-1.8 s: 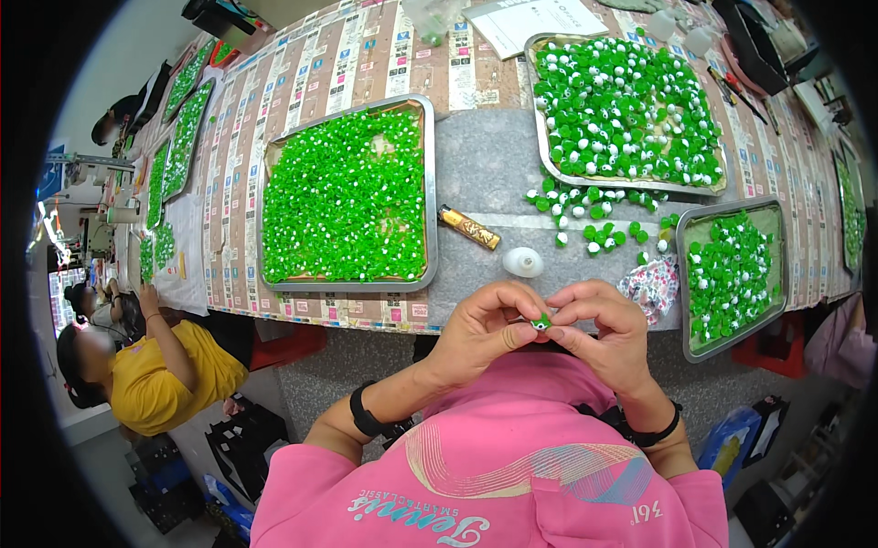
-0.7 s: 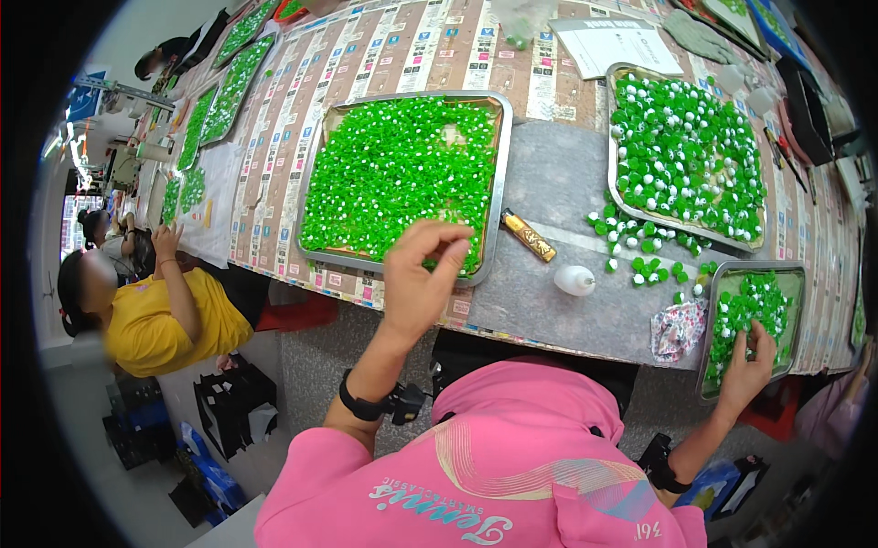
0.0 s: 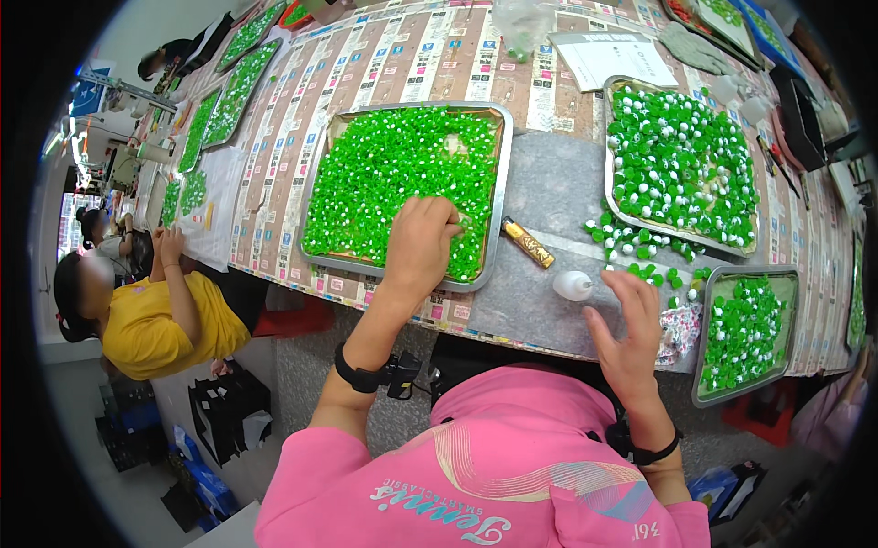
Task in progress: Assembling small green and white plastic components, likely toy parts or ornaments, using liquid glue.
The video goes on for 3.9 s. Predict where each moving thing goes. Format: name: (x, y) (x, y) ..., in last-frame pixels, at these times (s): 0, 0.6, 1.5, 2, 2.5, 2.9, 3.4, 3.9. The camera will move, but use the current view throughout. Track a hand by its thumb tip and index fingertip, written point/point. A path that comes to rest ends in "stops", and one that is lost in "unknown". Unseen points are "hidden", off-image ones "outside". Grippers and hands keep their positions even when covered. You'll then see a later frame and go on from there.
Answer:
white glue bottle: (572, 286) (590, 311) (634, 336) (630, 332) (632, 333) (639, 334) (636, 330) (632, 329)
small green plastic part: (461, 219) (518, 272) (555, 303) stops
left hand: (454, 226)/(451, 218) (512, 277)/(516, 263) (547, 311)/(549, 299) (546, 313)/(548, 300) unknown
right hand: (594, 313)/(608, 278) (579, 328)/(588, 281) (612, 347)/(638, 324) (610, 344)/(633, 322) (610, 344)/(634, 322) (617, 346)/(639, 322) (616, 341)/(639, 319) (615, 339)/(635, 319)

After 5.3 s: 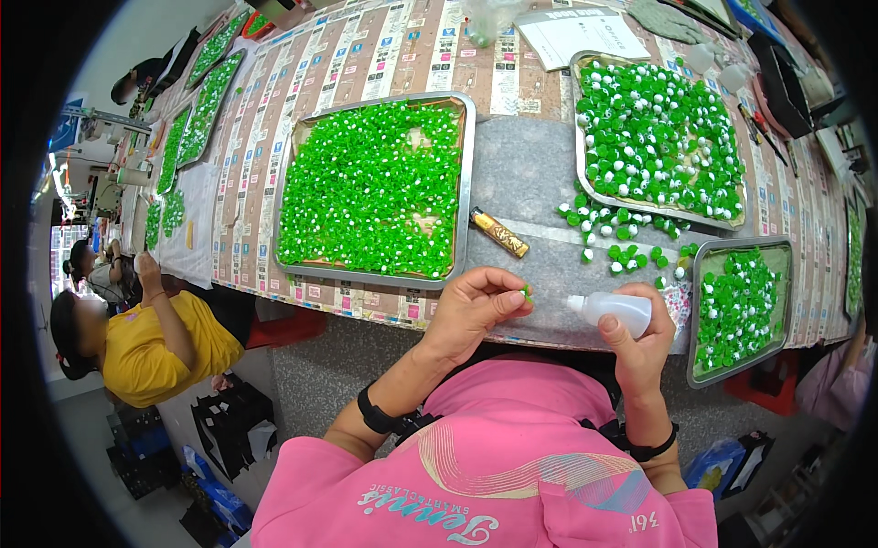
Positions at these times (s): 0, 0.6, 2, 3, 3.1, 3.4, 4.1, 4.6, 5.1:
white glue bottle: (613, 311) (617, 311) (558, 278) stops
small green plastic part: (527, 292) (528, 295) (545, 317) (563, 333) (563, 333) (566, 331) (573, 348) stops
white ball piece with green base: (587, 256) (587, 256) (594, 305) (574, 338) (574, 338) (572, 339) (580, 344) (569, 334) (571, 337)
left hand: (516, 296)/(518, 285) (517, 300)/(519, 287) (534, 322)/(535, 310) (554, 339)/(556, 331) (554, 340)/(556, 331) (554, 339)/(556, 333) (566, 341)/(575, 327) stops
right hand: (601, 320)/(618, 299) (601, 320)/(619, 298) (594, 314)/(594, 294) (576, 347)/(579, 335) (576, 348)/(579, 336) (577, 347)/(578, 338) (584, 345)/(591, 323) stops

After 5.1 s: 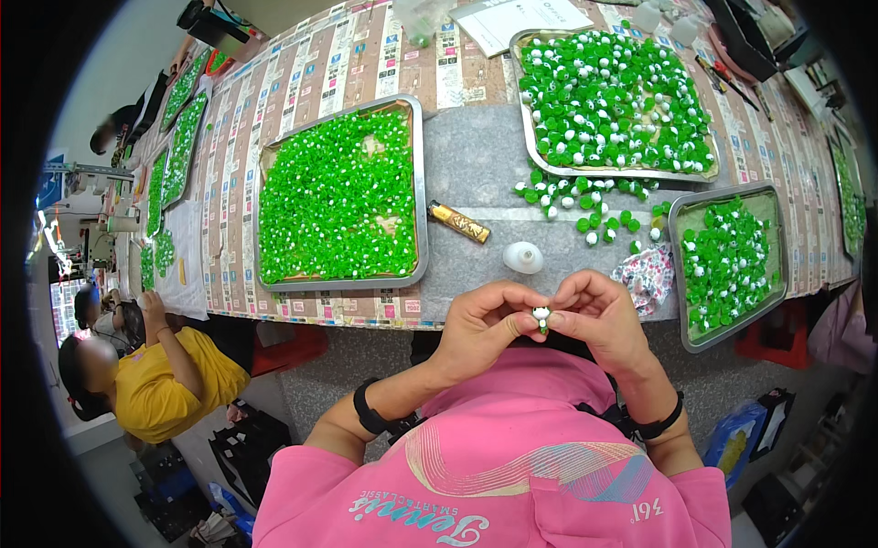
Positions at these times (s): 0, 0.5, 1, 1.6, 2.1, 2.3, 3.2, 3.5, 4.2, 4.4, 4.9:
white glue bottle: (523, 258) (523, 258) (523, 258) (523, 258) (523, 258) (523, 258) (541, 279) (579, 291) (597, 298) stops
small green plastic part: (542, 327) (543, 325) (551, 327) (628, 273) hidden hidden (466, 264) (493, 278) (505, 282) stops
white ball piece with green base: (540, 314) (542, 313) (545, 315) (623, 271) hidden hidden hidden hidden hidden hidden hidden
small green plastic part: hidden hidden hidden hidden hidden hidden (466, 264) (493, 278) (505, 282) stops
left hand: (533, 319)/(542, 303) (535, 318)/(541, 302) (538, 327)/(544, 305) (507, 317)/(510, 295) (370, 219)/(366, 207) (380, 205)/(375, 193) (456, 268)/(460, 256) (483, 277)/(489, 265) (495, 282)/(504, 274) (497, 283)/(505, 275) unknown
right hand: (555, 317)/(558, 297) (557, 316)/(559, 297) (562, 317)/(559, 297) (631, 285)/(635, 262) (732, 260)/(739, 247) (692, 254)/(698, 236) (532, 295)/(531, 250) (559, 316)/(577, 260) (576, 313)/(598, 283) stops

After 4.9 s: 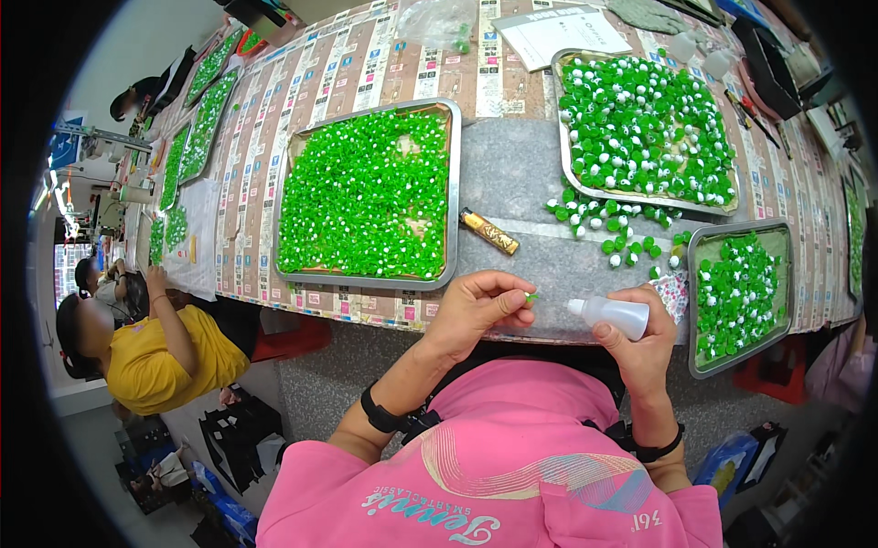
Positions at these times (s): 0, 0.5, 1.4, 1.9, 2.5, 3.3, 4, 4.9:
white glue bottle: (612, 316) (610, 315) (613, 323) (610, 322) (610, 319) (545, 275) (536, 268) (536, 268)
small green plastic part: (531, 298) (531, 299) (531, 297) (530, 297) (531, 297) (508, 295) (520, 307) (530, 320)
small green plastic part: (531, 298) (531, 299) (531, 297) (530, 297) (531, 297) (508, 295) (520, 307) (530, 320)
white ball piece with green base: (579, 230) (579, 230) (579, 230) (579, 230) (579, 230) (579, 230) (575, 237) (563, 325)
right hand: (591, 328)/(613, 302) (590, 327)/(611, 302) (593, 333)/(613, 308) (589, 334)/(611, 309) (588, 331)/(611, 307) (538, 292)/(550, 259) (580, 242)/(582, 232) (568, 336)/(565, 317)

